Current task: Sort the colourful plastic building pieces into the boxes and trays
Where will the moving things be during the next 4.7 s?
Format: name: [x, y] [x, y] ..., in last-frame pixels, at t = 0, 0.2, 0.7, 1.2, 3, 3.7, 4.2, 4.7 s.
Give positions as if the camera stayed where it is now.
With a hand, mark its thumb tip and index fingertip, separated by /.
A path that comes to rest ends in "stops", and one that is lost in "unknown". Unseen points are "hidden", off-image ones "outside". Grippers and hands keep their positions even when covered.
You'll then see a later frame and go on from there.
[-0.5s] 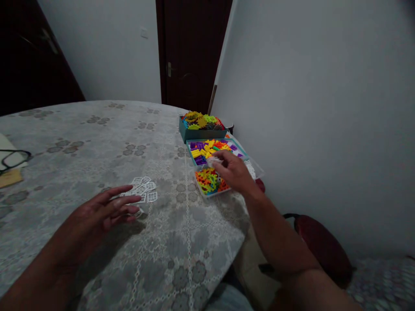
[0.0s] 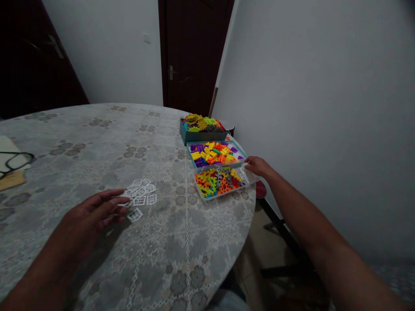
bunch of white plastic lattice pieces: hidden hidden hidden hidden [136, 210] [123, 205] [113, 205] [115, 206]
left hand: [129, 203]/[123, 194] [130, 205]/[123, 195] [131, 201]/[125, 194] [127, 199]/[124, 195] [137, 223]/[143, 205] [127, 203]/[130, 199] [116, 210]/[117, 195] [119, 212]/[121, 195]
right hand: [247, 167]/[245, 163] [248, 166]/[246, 162] [245, 175]/[244, 167] [255, 170]/[252, 166] [141, 212]/[137, 208] [146, 192]/[145, 194] [154, 195]/[152, 192] [156, 190]/[154, 193]

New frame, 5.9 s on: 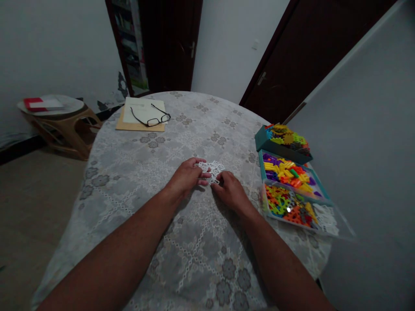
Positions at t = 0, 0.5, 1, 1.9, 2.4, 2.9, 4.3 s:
bunch of white plastic lattice pieces: [203, 168] [209, 175] [205, 170] [209, 175] [205, 170] [207, 173] [244, 183]
left hand: [204, 173]/[207, 162] [214, 183]/[215, 171] [208, 173]/[210, 165] [214, 179]/[215, 171] [207, 172]/[210, 164] [209, 179]/[212, 169] [231, 186]/[223, 170]
right hand: [214, 184]/[217, 183] [214, 181]/[216, 181] [219, 177]/[214, 167] [215, 177]/[212, 179] [217, 181]/[216, 177] [223, 176]/[223, 176] [240, 185]/[239, 179]

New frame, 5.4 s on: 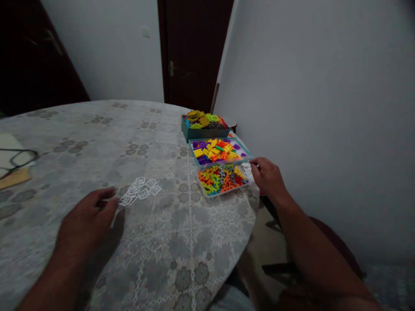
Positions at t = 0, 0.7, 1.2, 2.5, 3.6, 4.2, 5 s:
bunch of white plastic lattice pieces: [140, 191] [140, 191] [140, 191] [128, 199] [124, 199] [130, 199] [116, 199]
right hand: [253, 166]/[249, 165] [156, 194]/[161, 190] [148, 192]/[151, 193] [129, 200]/[132, 204] [156, 190]/[155, 184] [136, 200]/[139, 201] [145, 182]/[142, 181]

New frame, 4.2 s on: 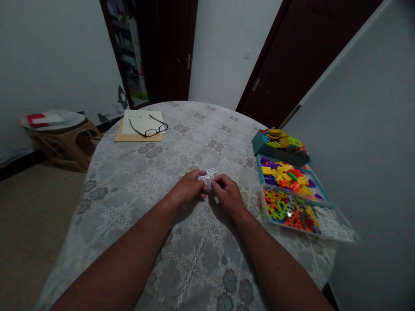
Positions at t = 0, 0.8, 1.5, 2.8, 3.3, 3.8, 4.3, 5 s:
bunch of white plastic lattice pieces: [205, 179] [200, 174] [203, 176] [201, 179] [200, 177] [187, 171] [191, 173] [197, 178]
left hand: [206, 185]/[209, 174] [202, 178]/[205, 168] [208, 182]/[208, 171] [202, 178]/[202, 167] [203, 181]/[204, 166] [190, 173]/[187, 158] [196, 175]/[194, 162] [198, 179]/[198, 165]
right hand: [213, 182]/[213, 185] [216, 171]/[213, 169] [211, 175]/[211, 179] [209, 180]/[211, 187] [204, 180]/[203, 186] [202, 186]/[205, 181] [211, 180]/[210, 179] [212, 176]/[210, 177]

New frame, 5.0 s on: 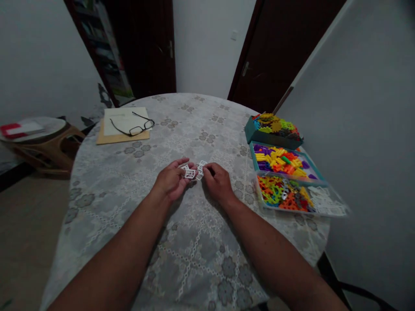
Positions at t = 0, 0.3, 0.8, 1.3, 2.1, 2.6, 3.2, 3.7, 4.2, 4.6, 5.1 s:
bunch of white plastic lattice pieces: [189, 173] [184, 168] [183, 168] [186, 169] [191, 174] [195, 176] [189, 175] [296, 173] [323, 190] [327, 195] hidden
left hand: [189, 174]/[188, 159] [189, 169]/[184, 157] [187, 170]/[185, 158] [191, 169]/[191, 161] [191, 163]/[195, 165] [198, 169]/[202, 166] [195, 163]/[203, 162] [204, 168]/[200, 166] [202, 171]/[196, 167] [200, 173]/[196, 166] [200, 180]/[200, 168]
right hand: [204, 169]/[202, 171] [205, 171]/[205, 166] [201, 174]/[203, 166] [203, 170]/[204, 172] [199, 172]/[197, 171] [197, 177]/[195, 176] [189, 181]/[187, 172] [299, 176]/[297, 171] [331, 192]/[326, 186] [350, 189]/[339, 183] [215, 188]/[212, 181]

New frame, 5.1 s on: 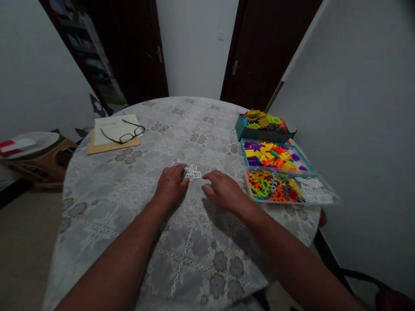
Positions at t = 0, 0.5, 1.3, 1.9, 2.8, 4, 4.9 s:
bunch of white plastic lattice pieces: [192, 173] [192, 170] [176, 167] [185, 172] [176, 171] [181, 173] [184, 172]
left hand: [190, 181]/[189, 169] [192, 174]/[191, 169] [175, 163]/[174, 163] [185, 170]/[185, 167] [180, 171]/[177, 164] [185, 172]/[183, 166] [189, 176]/[190, 168]
right hand: [205, 187]/[201, 181] [195, 175]/[195, 176] [184, 178]/[187, 172] [192, 167]/[190, 171] [199, 177]/[194, 168] [197, 177]/[202, 173] [186, 177]/[186, 175]

